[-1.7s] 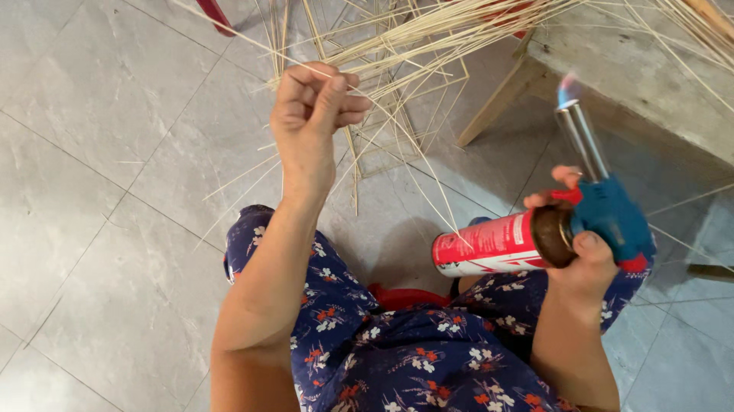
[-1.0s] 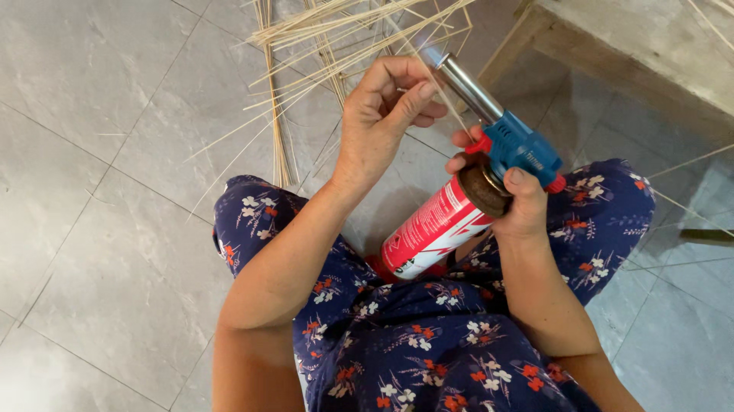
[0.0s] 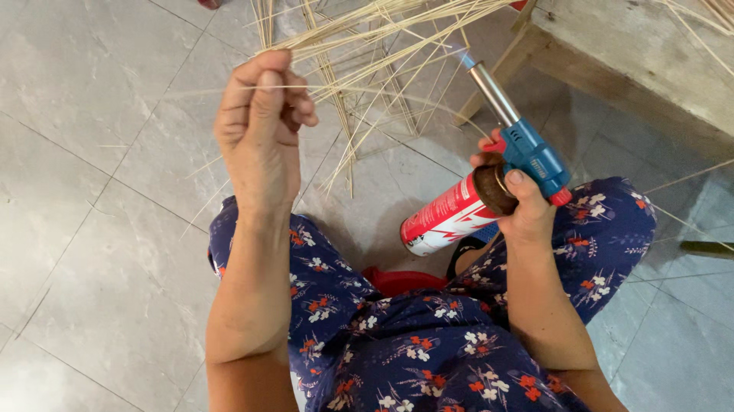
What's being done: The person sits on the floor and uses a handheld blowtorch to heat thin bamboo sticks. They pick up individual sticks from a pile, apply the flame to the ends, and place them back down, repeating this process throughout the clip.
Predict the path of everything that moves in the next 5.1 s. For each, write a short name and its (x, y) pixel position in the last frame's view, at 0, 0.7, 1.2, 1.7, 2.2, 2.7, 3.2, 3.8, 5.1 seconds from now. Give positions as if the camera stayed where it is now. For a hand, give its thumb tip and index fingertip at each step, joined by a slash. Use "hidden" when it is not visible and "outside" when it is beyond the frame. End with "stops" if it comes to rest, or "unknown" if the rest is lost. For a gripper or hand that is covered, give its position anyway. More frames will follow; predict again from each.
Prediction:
blue blowtorch on red gas canister: (494, 184) (510, 183) (497, 193) (508, 181) (570, 167) (510, 189) (535, 179) (531, 188) (561, 185)
thin bamboo stick: (338, 88) (349, 96) (370, 70) (379, 79) (374, 89) (368, 89) stops
left hand: (270, 74)/(284, 58) (356, 97)/(360, 70) (346, 90)/(345, 86) (352, 100)/(353, 92) (338, 110)/(340, 101) stops
right hand: (511, 177)/(499, 136) (528, 178)/(520, 132) (505, 195)/(506, 154) (519, 178)/(521, 137) (593, 160)/(607, 119) (519, 190)/(519, 149) (551, 177)/(556, 135) (543, 188)/(549, 146) (577, 183)/(589, 143)

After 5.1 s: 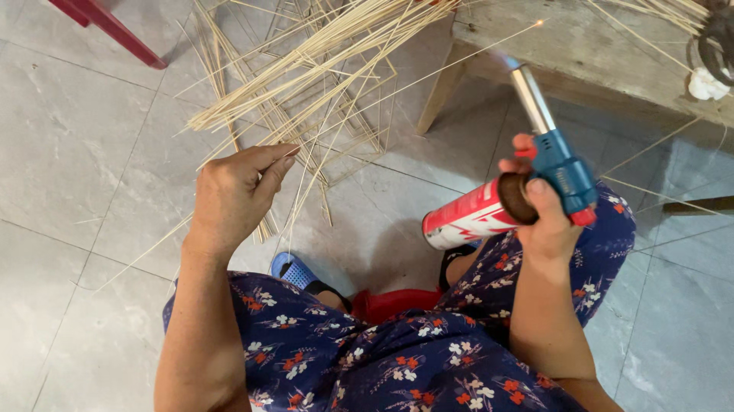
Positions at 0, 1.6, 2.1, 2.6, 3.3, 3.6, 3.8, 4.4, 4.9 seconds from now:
blue blowtorch on red gas canister: (520, 190) (520, 150) (519, 137) (513, 145) (464, 151) (461, 135) (463, 139) (460, 144) (460, 144)
thin bamboo stick: (319, 136) (176, 0) hidden hidden hidden hidden hidden hidden hidden
left hand: (290, 159)/(291, 147) outside outside outside (467, 214)/(441, 115) (458, 192)/(439, 96) (460, 196)/(441, 100) (459, 202)/(444, 112) (460, 202)/(446, 114)
right hand: (533, 187)/(538, 145) (534, 137)/(532, 100) (528, 127)/(524, 89) (527, 137)/(518, 98) (460, 172)/(483, 103) (494, 172)/(534, 148) (494, 166)/(531, 153) (494, 169)/(524, 165) (496, 169)/(528, 166)

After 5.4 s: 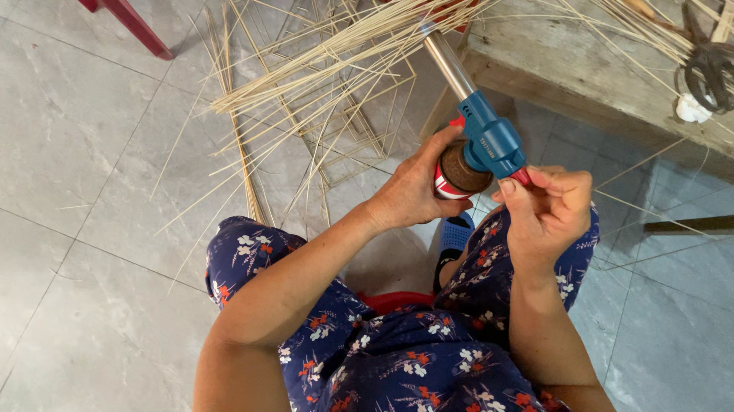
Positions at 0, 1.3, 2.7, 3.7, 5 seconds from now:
blue blowtorch on red gas canister: (474, 154) (485, 178) (496, 190) (496, 188) (467, 213)
pair of thin bamboo sticks: hidden hidden (326, 101) (295, 103) (363, 126)
left hand: (467, 211)/(461, 122) (477, 229)/(468, 123) (317, 112)/(317, 113) (136, 200)/(157, 205) (353, 133)/(356, 124)
right hand: (507, 179)/(537, 179) (469, 191)/(477, 146) (495, 191)/(500, 147) (495, 189)/(501, 145) (466, 228)/(460, 181)

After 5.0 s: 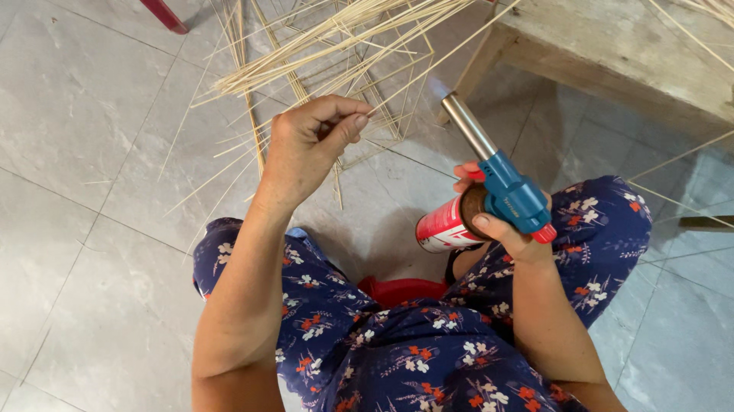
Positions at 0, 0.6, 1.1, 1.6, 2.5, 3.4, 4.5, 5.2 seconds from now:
blue blowtorch on red gas canister: (482, 204) (526, 186) (566, 177) (575, 176) (470, 218) (482, 212) (503, 207) (521, 206)
pair of thin bamboo sticks: (374, 111) (365, 123) (361, 130) (359, 133) (367, 118) (371, 121) (338, 144) (396, 172)
left hand: (363, 118)/(367, 109) (350, 134)/(353, 123) (349, 138)/(354, 128) (345, 142)/(350, 131) (350, 127)/(355, 115) (359, 127)/(360, 113) (411, 150)/(404, 144) (412, 178)/(414, 159)
right hand: (480, 219)/(476, 169) (529, 195)/(532, 141) (575, 181)/(585, 130) (582, 179)/(591, 132) (469, 234)/(460, 186) (484, 226)/(477, 176) (511, 217)/(504, 160) (532, 214)/(525, 159)

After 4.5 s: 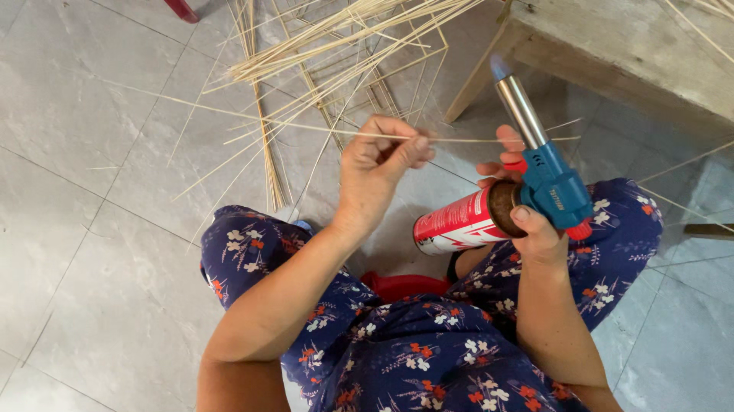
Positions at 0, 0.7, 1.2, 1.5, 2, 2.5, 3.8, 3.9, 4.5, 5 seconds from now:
blue blowtorch on red gas canister: (508, 201) (526, 201) (498, 212) (488, 213) (544, 193) (557, 191) (490, 215) (493, 214) (511, 202) (511, 194)
pair of thin bamboo sticks: (344, 133) (402, 162) (385, 116) (385, 116) (387, 126) (391, 127) (381, 120) (376, 115) hidden hidden
left hand: (417, 141)/(411, 135) (418, 168)/(421, 149) (374, 124)/(376, 112) (373, 126)/(375, 115) (376, 135)/(378, 123) (376, 137)/(380, 126) (368, 129)/(371, 115) (364, 126)/(367, 112) unknown
right hand: (516, 211)/(510, 154) (537, 209)/(531, 154) (502, 224)/(495, 170) (492, 228)/(483, 179) (555, 201)/(553, 145) (565, 199)/(566, 143) (499, 230)/(491, 175) (500, 227)/(494, 171) (518, 211)/(512, 159) (517, 205)/(513, 152)

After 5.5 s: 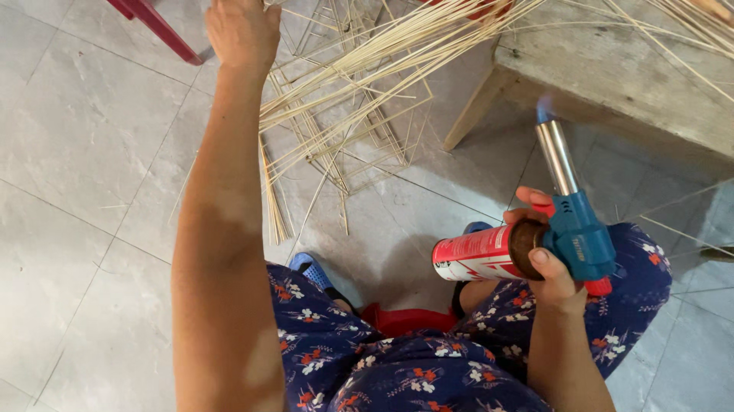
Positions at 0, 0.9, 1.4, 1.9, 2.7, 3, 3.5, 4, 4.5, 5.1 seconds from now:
blue blowtorch on red gas canister: (531, 244) (534, 248) (537, 252) (541, 250) (543, 254) (574, 258) (567, 239) (561, 247) (597, 255) (510, 261)
thin bamboo stick: hidden (307, 31) (342, 17) (357, 34) (388, 70) (401, 128) (442, 190) (426, 162) (341, 128) (399, 156)
left hand: (277, 4)/(264, 2) (313, 41)/(309, 38) (345, 24)/(344, 21) outside/(345, 1) (376, 75)/(374, 66) (380, 140)/(380, 132) (421, 197)/(426, 187) (384, 170)/(386, 164) (315, 145)/(320, 138) (373, 168)/(374, 162)
right hand: (537, 252)/(538, 195) (540, 252)/(543, 199) (543, 255)/(546, 203) (546, 255)/(549, 202) (547, 262)/(549, 205) (588, 271)/(587, 206) (582, 250)/(571, 177) (576, 263)/(561, 199) (609, 265)/(609, 207) (508, 275)/(506, 220)

